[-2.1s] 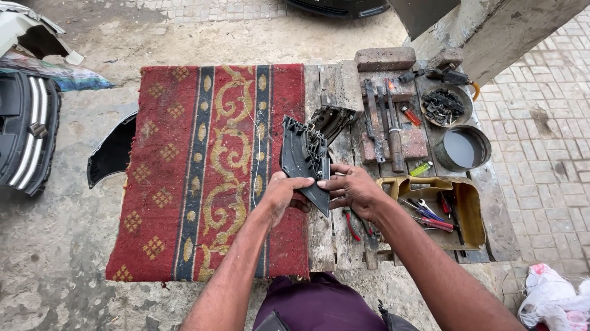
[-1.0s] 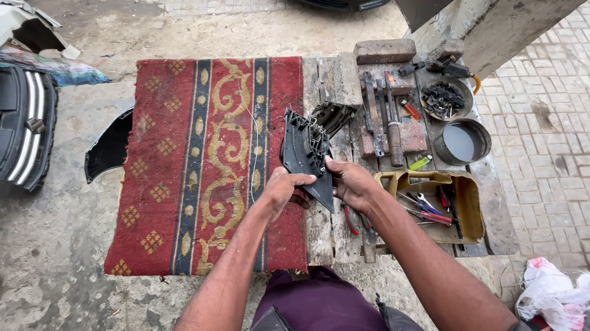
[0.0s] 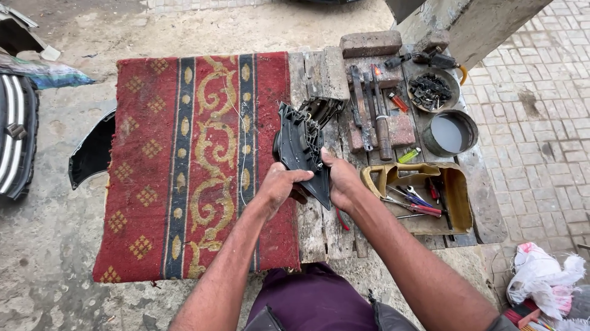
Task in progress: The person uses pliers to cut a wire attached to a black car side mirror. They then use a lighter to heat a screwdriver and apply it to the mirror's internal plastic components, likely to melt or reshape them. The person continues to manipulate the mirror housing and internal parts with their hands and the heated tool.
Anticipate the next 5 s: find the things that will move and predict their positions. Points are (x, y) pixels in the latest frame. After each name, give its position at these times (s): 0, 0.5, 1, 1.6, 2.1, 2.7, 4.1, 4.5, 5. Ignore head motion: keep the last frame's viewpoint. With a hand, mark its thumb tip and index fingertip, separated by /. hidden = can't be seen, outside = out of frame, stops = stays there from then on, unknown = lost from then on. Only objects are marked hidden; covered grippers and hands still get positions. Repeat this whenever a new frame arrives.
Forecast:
black car side mirror: (301, 149) (303, 150) (312, 150) (309, 153) stops
left hand: (314, 176)/(313, 180) (318, 177)/(317, 181) (313, 164)/(315, 179) (314, 175)/(314, 182) (314, 184)/(313, 189) stops
right hand: (325, 153)/(316, 160) (320, 143)/(308, 154) (327, 145)/(317, 154) (327, 146)/(314, 158) (332, 140)/(313, 156) (333, 162)/(329, 160) (333, 155)/(327, 156) (336, 154)/(328, 158) (331, 150)/(322, 153)

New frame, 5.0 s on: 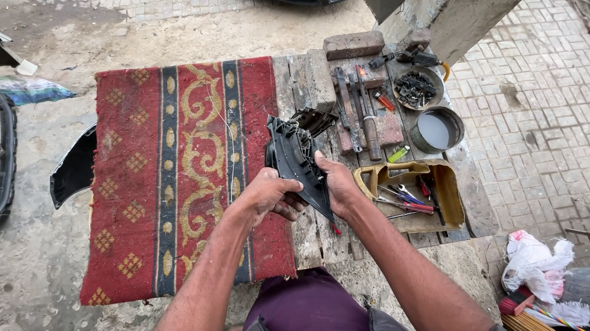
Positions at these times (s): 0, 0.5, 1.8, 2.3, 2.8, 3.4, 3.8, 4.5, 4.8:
black car side mirror: (297, 159) (293, 160) (287, 157) (289, 154) (287, 150) stops
left hand: (303, 189)/(305, 194) (298, 187)/(299, 193) (289, 186)/(290, 191) (284, 177)/(265, 149) (305, 181)/(260, 148) (304, 174)/(261, 146) stops
right hand: (319, 153)/(310, 157) (316, 152)/(307, 156) (297, 169)/(299, 155) (293, 165)/(297, 156) (291, 158)/(295, 151) (291, 158)/(294, 152) (304, 138)/(295, 142) (295, 157)/(294, 152) (299, 162)/(298, 153)

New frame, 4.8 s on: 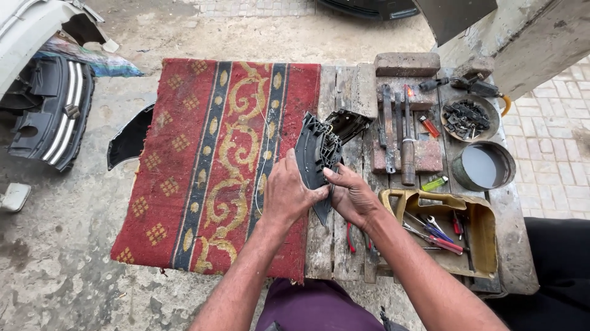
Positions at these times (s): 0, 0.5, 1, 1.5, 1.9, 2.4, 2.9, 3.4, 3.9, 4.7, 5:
red-handled pliers: (354, 237) (354, 237) (354, 237) (354, 237) (354, 237) (354, 237) (354, 237) (349, 218) (357, 209) (428, 128) (430, 128)
left hand: (329, 188)/(291, 151) (328, 186)/(290, 150) (329, 184)/(288, 150) (329, 186)/(293, 150) (327, 191)/(293, 148) (326, 193)/(293, 151) (324, 196)/(288, 153) (326, 194)/(284, 156) (328, 185)/(283, 152) (335, 172)/(289, 141) (337, 170)/(289, 141)
right hand: (327, 172)/(328, 163) (326, 175)/(327, 166) (326, 172)/(327, 165) (328, 175)/(329, 166) (332, 176)/(334, 167) (328, 180)/(330, 168) (336, 167)/(327, 167) (340, 230)/(355, 211) (345, 215)/(354, 227) (429, 143)/(422, 130) (430, 142)/(423, 129)

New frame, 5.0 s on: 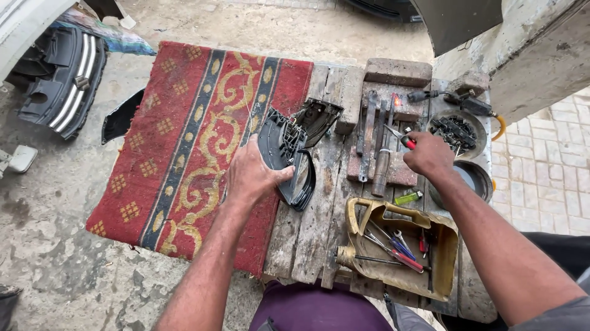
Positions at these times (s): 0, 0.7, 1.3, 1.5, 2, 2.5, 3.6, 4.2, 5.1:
red-handled pliers: (406, 140) (413, 141) (427, 104) (421, 100) (414, 101) (419, 108) (417, 102) stops
right hand: (407, 154)/(404, 140) (411, 156)/(411, 144) (434, 118)/(432, 116) (433, 106)/(427, 114) (423, 110)/(424, 116) (427, 115)/(428, 118) (423, 112)/(429, 116) (423, 115)/(430, 114) (432, 110)/(428, 120)

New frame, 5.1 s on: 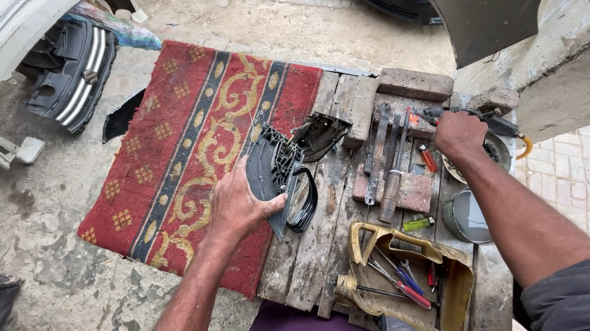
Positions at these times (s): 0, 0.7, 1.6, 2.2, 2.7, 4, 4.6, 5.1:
black car side mirror: (279, 176) (280, 175) (281, 176) (279, 178) (275, 177) (271, 189) (274, 180) (278, 178)
red-handled pliers: (433, 120) (427, 121) (432, 122) (414, 146) (414, 146) (432, 139) stops
left hand: (285, 198)/(244, 157) (285, 198)/(244, 156) (286, 199)/(247, 158) (285, 203)/(249, 156) (281, 202)/(247, 157) (279, 219)/(236, 176) (283, 209)/(241, 166) (286, 207)/(244, 164)
right hand: (451, 128)/(446, 138) (446, 125)/(442, 137) (434, 141)/(438, 139) (416, 165)/(417, 161) (415, 164)/(416, 164) (428, 152)/(430, 147) (425, 154)/(429, 147) (427, 155)/(427, 151)

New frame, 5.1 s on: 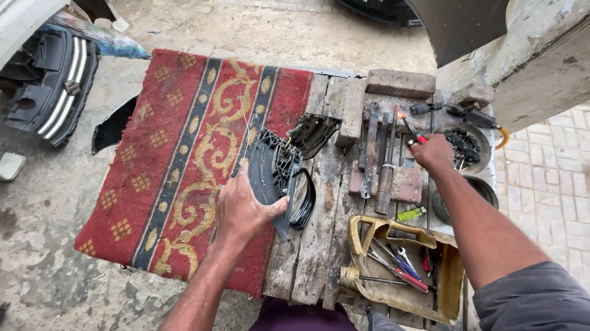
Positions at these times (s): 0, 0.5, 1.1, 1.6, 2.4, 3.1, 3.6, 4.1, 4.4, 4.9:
black car side mirror: (278, 177) (277, 178) (277, 179) (276, 178) (275, 182) (277, 187) stops
red-handled pliers: (418, 137) (417, 137) (414, 135) (417, 135) (306, 211) (308, 218) (305, 225) (296, 229) (290, 228) (291, 228)
left hand: (288, 204)/(245, 166) (288, 203)/(244, 167) (287, 203)/(243, 167) (286, 202)/(241, 166) (279, 218)/(249, 168) stops
right hand: (413, 150)/(413, 146) (412, 147)/(413, 141) (412, 146)/(413, 144) (413, 147)/(414, 145) (324, 228)/(310, 204) (329, 234)/(316, 216) (328, 241)/(311, 223) (312, 233)/(307, 224) (307, 235)/(304, 227) (309, 239)/(309, 231)

